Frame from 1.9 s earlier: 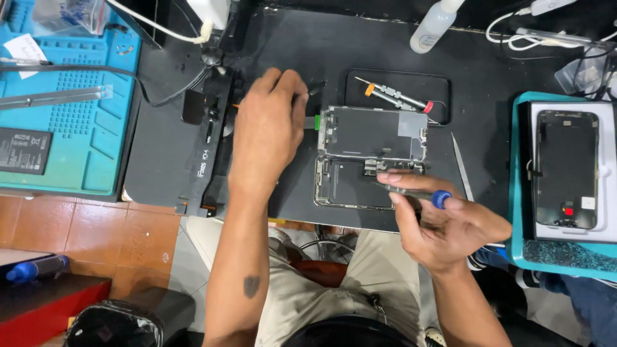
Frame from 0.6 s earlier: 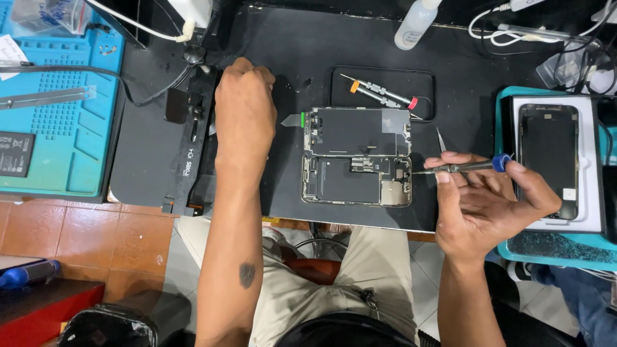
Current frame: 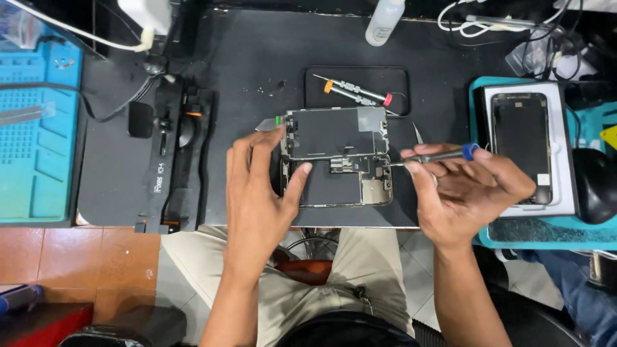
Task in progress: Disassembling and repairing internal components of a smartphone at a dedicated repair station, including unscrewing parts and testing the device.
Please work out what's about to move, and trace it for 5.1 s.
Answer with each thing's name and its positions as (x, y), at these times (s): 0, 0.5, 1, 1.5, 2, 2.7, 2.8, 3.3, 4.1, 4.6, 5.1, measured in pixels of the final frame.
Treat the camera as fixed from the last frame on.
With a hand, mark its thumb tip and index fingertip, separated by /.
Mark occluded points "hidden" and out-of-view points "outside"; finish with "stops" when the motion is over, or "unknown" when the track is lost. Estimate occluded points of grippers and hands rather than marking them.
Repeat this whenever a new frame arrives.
blue-capped precision screwdriver: (437, 156) (435, 142) (429, 165) (435, 157) (422, 162) (402, 170) stops
red-capped precision screwdriver: (355, 89) (355, 89) (355, 89) (355, 89) (355, 89) (354, 86) (355, 85) (494, 120) (412, 157) (405, 146) (399, 147)
left hand: (306, 164)/(284, 130) (303, 149)/(272, 117) (259, 149)/(279, 135) (290, 142)/(273, 122) (292, 145)/(267, 109) (287, 151)/(279, 108) (286, 149)/(280, 109) (280, 146)/(280, 109) (281, 147)/(279, 111) stops
right hand: (415, 155)/(478, 159) (424, 155)/(469, 116) (424, 181)/(432, 161) (428, 166)/(430, 145) (397, 151)/(397, 131) (402, 102)/(389, 94) (396, 101)/(391, 99) (519, 107)/(524, 92) (404, 162)/(450, 150) (393, 155)/(435, 141) (387, 154)/(426, 144)

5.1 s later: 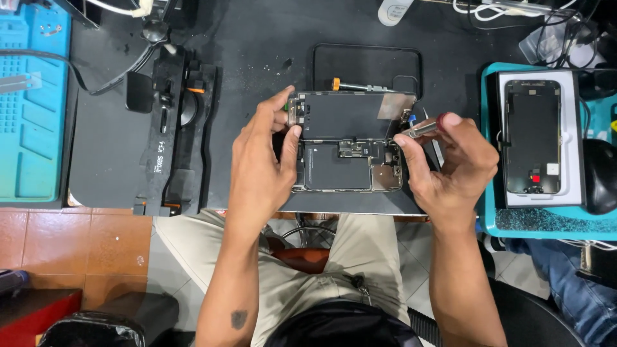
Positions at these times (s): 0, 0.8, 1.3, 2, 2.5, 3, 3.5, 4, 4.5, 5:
red-capped precision screwdriver: (419, 129) (423, 132) (428, 127) (414, 82) (257, 48) (221, 74) (222, 88) (218, 54) (217, 47) (445, 139)
original phone screen with gray patch: (350, 116) (350, 116) (350, 116) (346, 120) (344, 129) (344, 130) (342, 130) (340, 130) (342, 130) (347, 117)
left hand: (293, 128)/(292, 91) (292, 132)/(308, 123) (293, 133)/(306, 125) (290, 144)/(313, 142) (291, 155)/(310, 154) (293, 153)/(308, 152) (292, 153)/(307, 153) (290, 153)/(304, 156) (289, 153)/(303, 155) (287, 146)/(303, 150)
right hand: (402, 137)/(448, 126) (417, 138)/(455, 122) (411, 136)/(462, 107) (377, 88)/(409, 48) (261, 67)/(264, 51) (238, 79)/(235, 70) (239, 89)/(233, 84) (228, 69)/(230, 54) (229, 61)/(229, 46) (436, 135)/(513, 126)

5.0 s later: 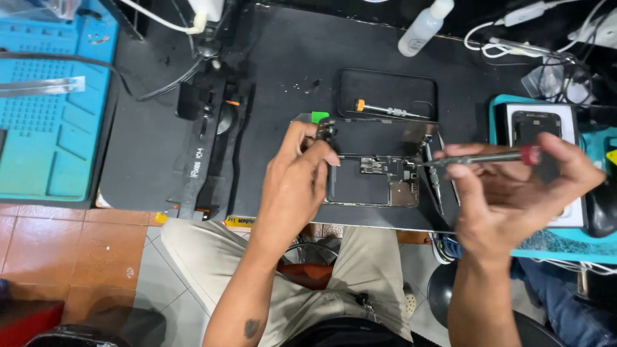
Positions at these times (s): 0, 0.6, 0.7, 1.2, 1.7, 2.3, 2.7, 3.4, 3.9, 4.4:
red-capped precision screwdriver: (482, 158) (460, 171) (457, 170) (446, 172) (439, 168) (442, 167) (443, 165) (272, 78) (234, 100) (236, 91)
original phone screen with gray patch: (375, 136) (376, 136) (376, 136) (375, 135) (377, 136) (377, 135) (375, 136) (362, 147) (352, 147) (355, 147)
left hand: (316, 160)/(332, 164) (314, 161)/(331, 163) (314, 160)/(330, 161) (322, 150)/(314, 142) (323, 150)/(314, 141) (322, 150)/(314, 144) (320, 150)/(315, 146) (312, 166)/(318, 163) stops
right hand: (463, 155)/(541, 150) (436, 170)/(494, 178) (434, 170)/(493, 178) (432, 173)/(477, 177) (423, 182)/(473, 166) (431, 175)/(477, 167) (427, 175)/(480, 163) (282, 94)/(285, 80) (257, 105)/(254, 95) (257, 102)/(262, 92)

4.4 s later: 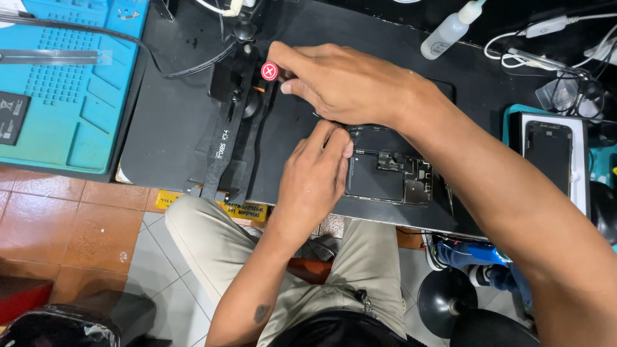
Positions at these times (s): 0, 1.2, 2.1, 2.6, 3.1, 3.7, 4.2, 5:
red-capped precision screwdriver: (275, 74) (290, 92) (484, 113) (494, 131) stops
original phone screen with gray patch: (380, 140) (381, 140) (403, 133) stops
left hand: (335, 157)/(343, 154) (335, 157)/(343, 154) (335, 147)/(347, 147) (337, 147)/(350, 145) (335, 148)/(351, 144) (335, 148)/(351, 145) (339, 144)/(351, 144) (342, 142)/(349, 146)
right hand: (289, 88)/(296, 78) (305, 95)/(301, 96) (487, 133)/(503, 117) (428, 182)/(424, 164) (421, 184)/(418, 177) (432, 168)/(431, 159) (404, 175)/(423, 171) (414, 186)/(417, 173)

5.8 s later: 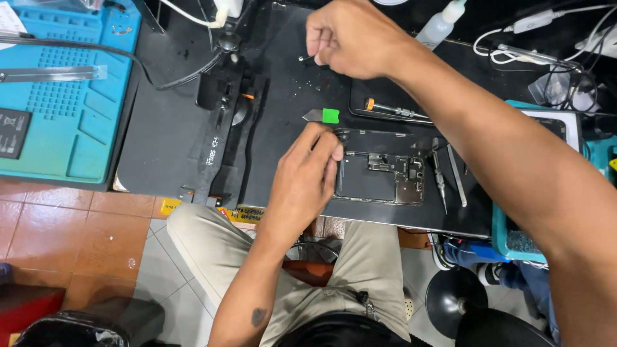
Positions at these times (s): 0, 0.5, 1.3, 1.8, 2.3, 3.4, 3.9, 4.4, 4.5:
original phone screen with gray patch: (383, 142) (376, 134) (387, 133) (388, 135) (392, 142) (402, 71) (353, 42) (359, 46) (362, 48)
left hand: (322, 158)/(334, 158) (320, 152)/(333, 150) (328, 148)/(337, 152) (318, 153)/(336, 150) (325, 149)/(334, 157) (321, 137)/(304, 142) (323, 141)/(306, 142) stops
right hand: (347, 52)/(317, 60) (407, 135)/(402, 139) (415, 171)/(406, 162) (433, 175)/(434, 165) (443, 162)/(457, 143) (407, 114)/(435, 71) (362, 71)/(368, 36) (377, 79)/(372, 37) (377, 80)/(382, 35)

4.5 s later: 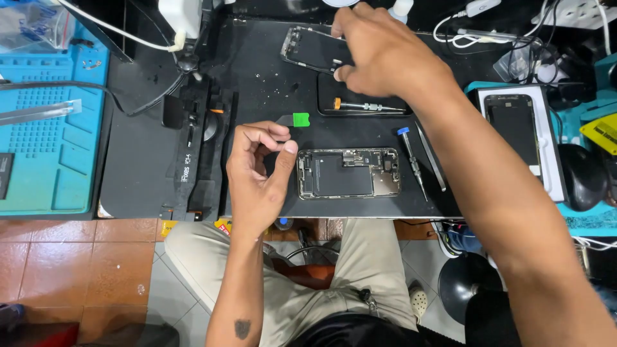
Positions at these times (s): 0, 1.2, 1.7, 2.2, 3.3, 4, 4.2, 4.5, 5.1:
blue-capped precision screwdriver: (413, 163) (414, 158) (441, 144) (442, 151) stops
red-capped precision screwdriver: (443, 116) (443, 116) (456, 117) stops
replacement phone screen with red sticker: (516, 133) (516, 133) (516, 133) (516, 139) (363, 147) (363, 139) stops
metal tweezers: (431, 157) (431, 157) (457, 144) (450, 154) stops
left hand: (290, 144)/(275, 149) (354, 205)/(336, 161) (355, 204)/(336, 164) (356, 205)/(337, 165) (325, 153)/(322, 151) stops
right hand: (340, 80)/(339, 37) (416, 182)/(409, 170) (436, 170)/(438, 148) (500, 158)/(546, 134) (374, 143)/(366, 134) (375, 181)/(365, 172) (376, 180)/(363, 170) stops

